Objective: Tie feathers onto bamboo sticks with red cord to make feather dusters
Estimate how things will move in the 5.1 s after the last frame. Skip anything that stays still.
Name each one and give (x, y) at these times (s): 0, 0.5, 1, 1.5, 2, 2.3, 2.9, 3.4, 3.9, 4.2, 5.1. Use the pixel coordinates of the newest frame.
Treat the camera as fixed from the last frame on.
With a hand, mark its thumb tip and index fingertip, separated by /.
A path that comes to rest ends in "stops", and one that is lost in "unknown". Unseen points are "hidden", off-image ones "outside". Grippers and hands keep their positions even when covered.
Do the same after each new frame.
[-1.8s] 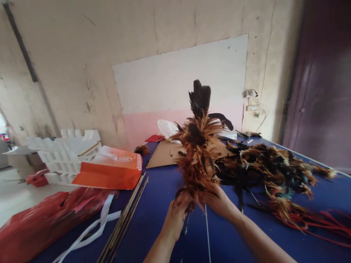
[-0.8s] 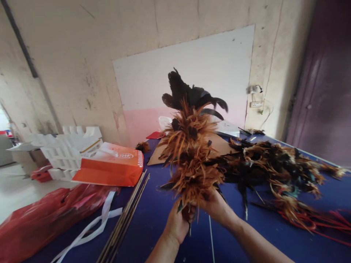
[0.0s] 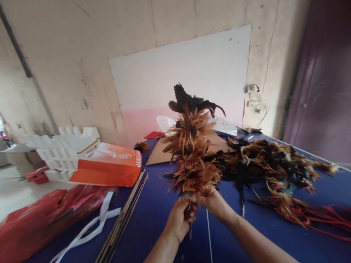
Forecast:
brown and black feather duster: (193, 153) (195, 159) (201, 157) (192, 154) (195, 155) (194, 154) (194, 153) (188, 151) (187, 154) (188, 154) (190, 155)
red-handled scissors: hidden hidden hidden hidden hidden hidden hidden (286, 205) (277, 204) (276, 201) (234, 198)
left hand: (190, 196)/(192, 201) (188, 191)/(193, 197) (194, 196)/(198, 197) (193, 197)/(194, 205) (197, 195)/(199, 206) (197, 196)/(199, 200) (197, 196)/(198, 205) (194, 194)/(195, 198) (194, 194)/(195, 196) (194, 195)/(196, 199) (198, 197)/(200, 202)
right hand: (192, 197)/(193, 203) (198, 190)/(193, 191) (196, 189)/(194, 185) (192, 197)/(190, 189) (195, 197)/(192, 195) (196, 194)/(190, 187) (278, 198)/(274, 193) (298, 194)/(290, 189) (281, 210)/(273, 203) (278, 204)/(268, 191) (224, 191)/(222, 177)

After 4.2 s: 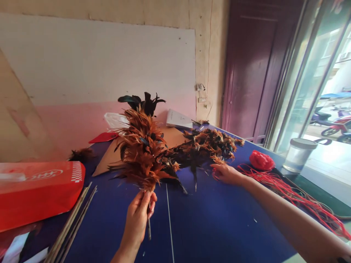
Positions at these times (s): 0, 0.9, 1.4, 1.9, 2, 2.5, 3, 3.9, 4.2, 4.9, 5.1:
brown and black feather duster: (141, 153) (144, 153) (144, 155) (157, 155) (156, 155) (167, 151) (169, 153) (178, 156) (163, 151) (167, 154) (170, 155)
red-handled scissors: (215, 173) (185, 182) (178, 192) (186, 185) (186, 186) (191, 180) (196, 174) (206, 167) (187, 184) (185, 189) (188, 184)
left hand: (151, 192)/(154, 195) (154, 194)/(158, 197) (157, 195)/(158, 203) (162, 198)/(162, 207) (161, 198)/(161, 207) (163, 198)/(160, 211) (161, 196)/(158, 210) (165, 198)/(164, 206) (156, 193)/(157, 194) (161, 194)/(160, 203) (161, 196)/(160, 204)
right hand: (216, 175)/(211, 168) (177, 179)/(175, 167) (175, 190)/(172, 174) (179, 180)/(177, 169) (179, 180)/(178, 168) (185, 173)/(183, 163) (187, 165)/(185, 161) (197, 157)/(196, 155) (178, 176)/(176, 174) (177, 181)/(175, 173) (180, 175)/(177, 169)

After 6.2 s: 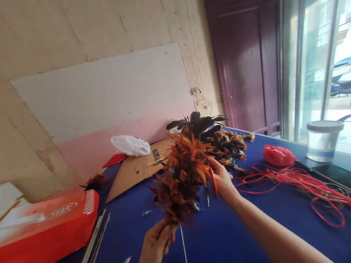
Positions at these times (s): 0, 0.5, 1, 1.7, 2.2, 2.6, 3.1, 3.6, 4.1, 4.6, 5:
brown and black feather duster: (183, 174) (188, 176) (174, 171) (147, 170) (163, 172) (161, 171) (171, 168) (177, 168) (179, 170) (152, 168) (136, 169)
red-handled scissors: (212, 178) (223, 169) (218, 174) (180, 238) (190, 216) (192, 210) (198, 193) (208, 180) (214, 176) (200, 194) (192, 241)
left hand: (171, 223)/(174, 236) (171, 223)/(171, 241) (165, 219)/(166, 230) (152, 227)/(156, 243) (162, 224)/(166, 234) (165, 224)/(168, 232) (167, 225)/(169, 239) (170, 226)/(174, 241) (170, 227)/(173, 241) (153, 224)/(160, 231) (145, 227)/(149, 236)
right hand: (202, 168)/(199, 162) (212, 159)/(211, 152) (204, 167)/(204, 170) (170, 235)/(166, 218) (175, 208)/(173, 197) (177, 202)/(179, 203) (185, 185)/(182, 182) (196, 171)/(194, 170) (202, 165)/(201, 164) (189, 192)/(186, 190) (185, 245)/(179, 242)

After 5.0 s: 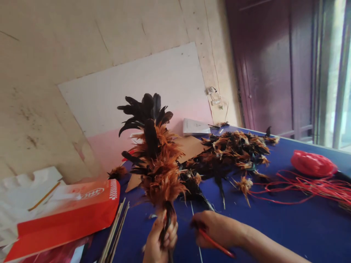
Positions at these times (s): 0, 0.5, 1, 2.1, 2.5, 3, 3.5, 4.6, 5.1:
brown and black feather duster: (156, 162) (174, 164) (181, 165) (196, 168) (201, 169) (196, 166) (186, 164) (192, 170) (192, 170)
red-handled scissors: (208, 238) (212, 200) (217, 194) (237, 163) (241, 161) (253, 149) (241, 157) (223, 116) (213, 122)
left hand: (165, 217)/(167, 226) (175, 219)/(179, 231) (177, 218)/(180, 237) (186, 225)/(186, 239) (184, 225)/(186, 240) (180, 218)/(184, 230) (175, 214)/(175, 227) (178, 217)/(181, 215) (177, 217)/(180, 215)
right hand: (202, 241)/(196, 237) (197, 194)/(200, 197) (203, 184)/(201, 180) (220, 154)/(216, 150) (224, 151)/(221, 142) (239, 142)/(238, 134) (237, 152)/(234, 138) (220, 120)/(216, 121) (212, 120)/(213, 122)

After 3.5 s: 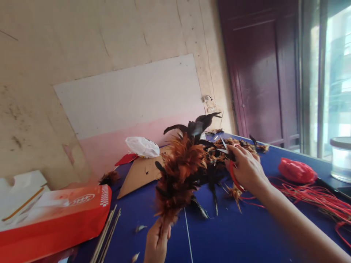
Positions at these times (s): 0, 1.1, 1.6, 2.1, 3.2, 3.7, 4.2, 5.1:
brown and black feather duster: (181, 169) (186, 175) (186, 176) (184, 174) (183, 184) (178, 172) (165, 165) (160, 172)
red-handled scissors: (231, 164) (215, 125) (206, 130) (235, 166) (196, 156) (205, 244) (200, 221) (205, 225)
left hand: (168, 220)/(167, 234) (171, 223)/(174, 222) (170, 223)/(173, 221) (169, 221)/(171, 231) (170, 221)/(175, 226) (169, 217)/(170, 233) (167, 223)/(171, 234) (166, 231)/(166, 247)
right hand: (228, 158)/(226, 145) (212, 129)/(209, 130) (205, 128)/(206, 130) (223, 158)/(210, 155) (186, 148)/(180, 151) (195, 258)/(191, 243) (186, 213)/(184, 214) (187, 218)/(188, 222)

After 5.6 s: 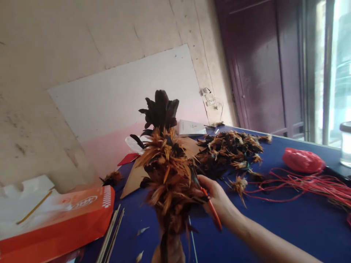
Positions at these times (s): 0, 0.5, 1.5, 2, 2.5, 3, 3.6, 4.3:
brown and black feather duster: (167, 172) (173, 172) (169, 173) (154, 174) (148, 168) (153, 171) (157, 173) (156, 176)
red-handled scissors: (208, 201) (202, 177) (206, 165) (229, 202) (228, 206) (223, 207) (222, 210) (248, 186)
left hand: (173, 209)/(178, 202) (177, 206)/(181, 199) (175, 228)/(180, 226) (161, 208)/(164, 212) (152, 191)/(154, 200) (154, 191)/(151, 191) (158, 194)/(154, 193) (261, 232)/(253, 215)
right hand: (194, 194)/(189, 189) (188, 170)/(184, 162) (196, 164)/(193, 160) (219, 192)/(215, 193) (218, 198)/(212, 198) (212, 203)/(209, 203) (211, 207)/(207, 206) (251, 173)/(241, 175)

